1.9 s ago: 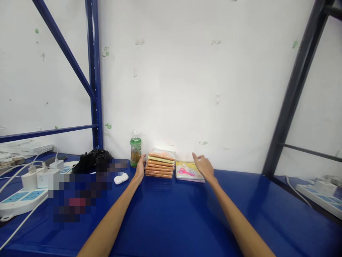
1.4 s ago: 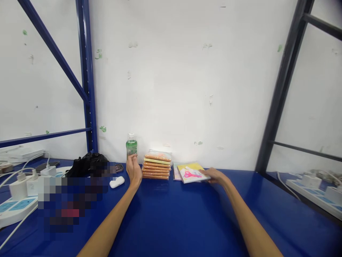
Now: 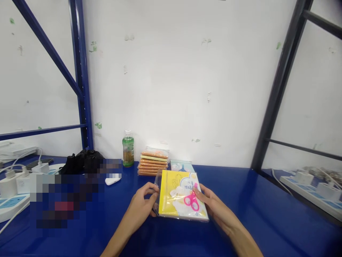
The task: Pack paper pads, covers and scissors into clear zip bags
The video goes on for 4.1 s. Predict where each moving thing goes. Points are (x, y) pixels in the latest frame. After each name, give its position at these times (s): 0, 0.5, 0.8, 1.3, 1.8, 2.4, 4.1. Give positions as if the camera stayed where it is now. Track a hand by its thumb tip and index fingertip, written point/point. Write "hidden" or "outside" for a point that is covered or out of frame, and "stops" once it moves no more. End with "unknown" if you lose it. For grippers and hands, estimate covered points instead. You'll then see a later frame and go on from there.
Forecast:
yellow cactus paper pad: (181, 194) (180, 201) (163, 197) (164, 196) (167, 200) (139, 196) (148, 204)
white rabbit paper cover: (188, 196) (186, 201) (170, 198) (171, 194) (173, 198) (174, 196) hidden
pink scissors: (192, 199) (189, 204) (172, 200) (175, 195) (180, 200) (188, 198) hidden
clear zip bag: (182, 196) (183, 202) (204, 198) (231, 199) stops
light blue penguin paper pad: (181, 166) (181, 166) (181, 166) (181, 166) (181, 166) (181, 166) (186, 210)
pink rabbit paper cover: (186, 173) (186, 173) (186, 173) (186, 173) (186, 173) (186, 173) (184, 208)
blue scissors: (182, 168) (182, 168) (182, 168) (182, 168) (182, 168) (182, 168) (184, 199)
clear zip bag: (182, 166) (182, 166) (182, 166) (182, 166) (182, 166) (182, 166) (177, 203)
left hand: (165, 191)/(158, 190) (168, 199)/(163, 200) (154, 195)/(153, 197) (155, 194)/(148, 188) (157, 198)/(152, 193) (135, 194)/(128, 196) (162, 192)/(165, 191)
right hand: (193, 187)/(188, 182) (191, 191)/(187, 191) (214, 191)/(213, 191) (206, 179)/(202, 178) (178, 193)/(180, 181) (189, 192)/(193, 182) (193, 172)/(192, 179)

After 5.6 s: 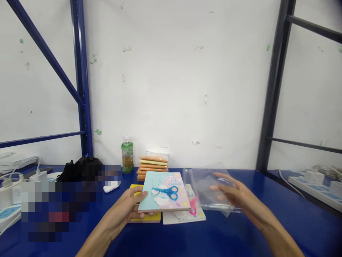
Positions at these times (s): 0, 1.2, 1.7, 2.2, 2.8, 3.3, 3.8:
light blue penguin paper pad: (162, 191) (144, 223) (139, 233) (134, 242) stops
pink rabbit paper cover: (172, 193) (219, 230) (193, 243) (195, 240) stops
blue scissors: (168, 191) (219, 223) (198, 234) (196, 227) stops
clear zip bag: (212, 189) (220, 190) stops
left hand: (152, 190)/(148, 190) (135, 206)/(134, 199) unknown
right hand: (214, 182)/(215, 175) (221, 213)/(220, 190) (201, 227)/(199, 207) (210, 192)/(216, 204) (220, 177)/(226, 183) (218, 178)/(224, 186) (218, 179)/(223, 186)

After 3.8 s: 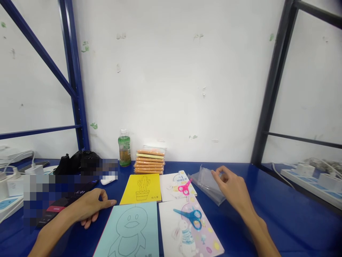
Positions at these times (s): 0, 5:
light blue penguin paper pad: (131, 230) (169, 207)
pink rabbit paper cover: (188, 228) (185, 212)
left hand: (121, 198)/(105, 204) (174, 209)/(162, 196)
right hand: (212, 171)/(218, 178) (202, 219)/(193, 202)

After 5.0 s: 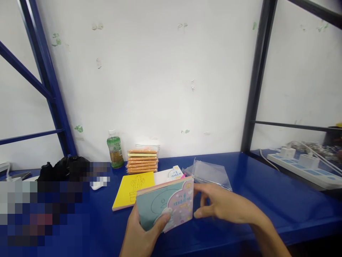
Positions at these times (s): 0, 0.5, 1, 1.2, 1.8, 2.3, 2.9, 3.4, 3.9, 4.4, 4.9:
light blue penguin paper pad: (163, 205) (158, 194) (153, 182) (145, 179) (143, 178) (143, 178) (157, 176) (162, 202) stops
pink rabbit paper cover: (179, 207) (173, 196) (167, 184) (157, 180) (155, 179) (156, 181) (155, 186) (161, 211) stops
blue scissors: hidden (210, 200) (210, 200) (210, 200) (210, 200) (210, 200) hidden hidden (208, 198) (206, 196) (198, 171)
clear zip bag: (211, 174) (210, 174) (197, 166) (198, 164) (191, 167) (186, 172) (161, 197) (161, 203) stops
right hand: (195, 212)/(185, 197) (223, 175)/(230, 184) (210, 167)/(209, 163) (219, 168)/(218, 165) (205, 169)/(204, 165) (193, 173)/(195, 163) (172, 185)/(170, 183) (172, 186)/(168, 180) (213, 199)/(222, 200) (210, 198)/(213, 195) (204, 174)/(199, 168)

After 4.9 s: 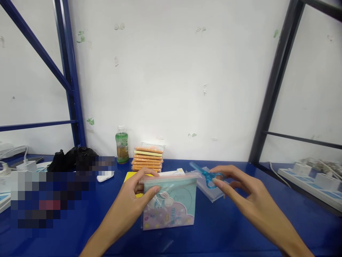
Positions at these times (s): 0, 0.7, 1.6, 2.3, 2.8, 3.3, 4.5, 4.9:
yellow cactus paper pad: (130, 178) (130, 178) (130, 178) (130, 178) (130, 178) (130, 178) (130, 178) (133, 189)
light blue penguin paper pad: (169, 203) (170, 204) (169, 204) (169, 204) (169, 204) (168, 203) (150, 145) (152, 146)
pink rabbit paper cover: (168, 212) (168, 213) (167, 214) (166, 214) (165, 214) (165, 213) (150, 144) (152, 145)
blue scissors: (207, 176) (192, 182) (177, 200) (175, 217) (175, 217) (174, 215) hidden hidden
clear zip bag: (170, 202) (170, 204) (169, 205) (169, 205) (169, 204) (168, 203) (150, 144) (152, 145)
left hand: (163, 184)/(158, 180) (160, 182)/(159, 180) (160, 182)/(158, 179) (156, 187)/(156, 184) (156, 186)/(145, 196) (154, 184)/(153, 183) (122, 168)/(126, 170) (125, 187)/(128, 181)
right hand: (215, 179)/(208, 173) (204, 181)/(197, 176) (188, 196)/(172, 195) (190, 193)/(187, 182) (188, 185)/(195, 190) (187, 187)/(189, 189) (160, 138)/(161, 140) (168, 152)/(171, 152)

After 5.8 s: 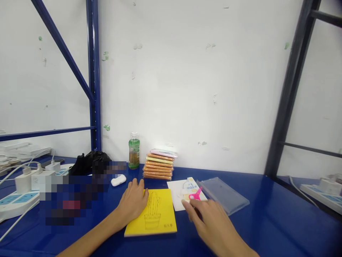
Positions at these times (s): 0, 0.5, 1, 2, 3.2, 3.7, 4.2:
yellow cactus paper pad: (152, 212) (165, 247) (169, 209) (167, 216) (159, 210) (149, 201) (147, 202)
white rabbit paper cover: (185, 193) (185, 193) (185, 193) (185, 193) (202, 173) (190, 183) (171, 194)
pink scissors: (196, 196) (196, 196) (196, 196) (198, 196) (188, 219) stops
left hand: (147, 190)/(144, 188) (152, 234)/(151, 225) (152, 206)/(154, 196) (161, 217)/(154, 206) (155, 210)/(147, 195) (146, 202)/(139, 188) (148, 204)/(136, 187)

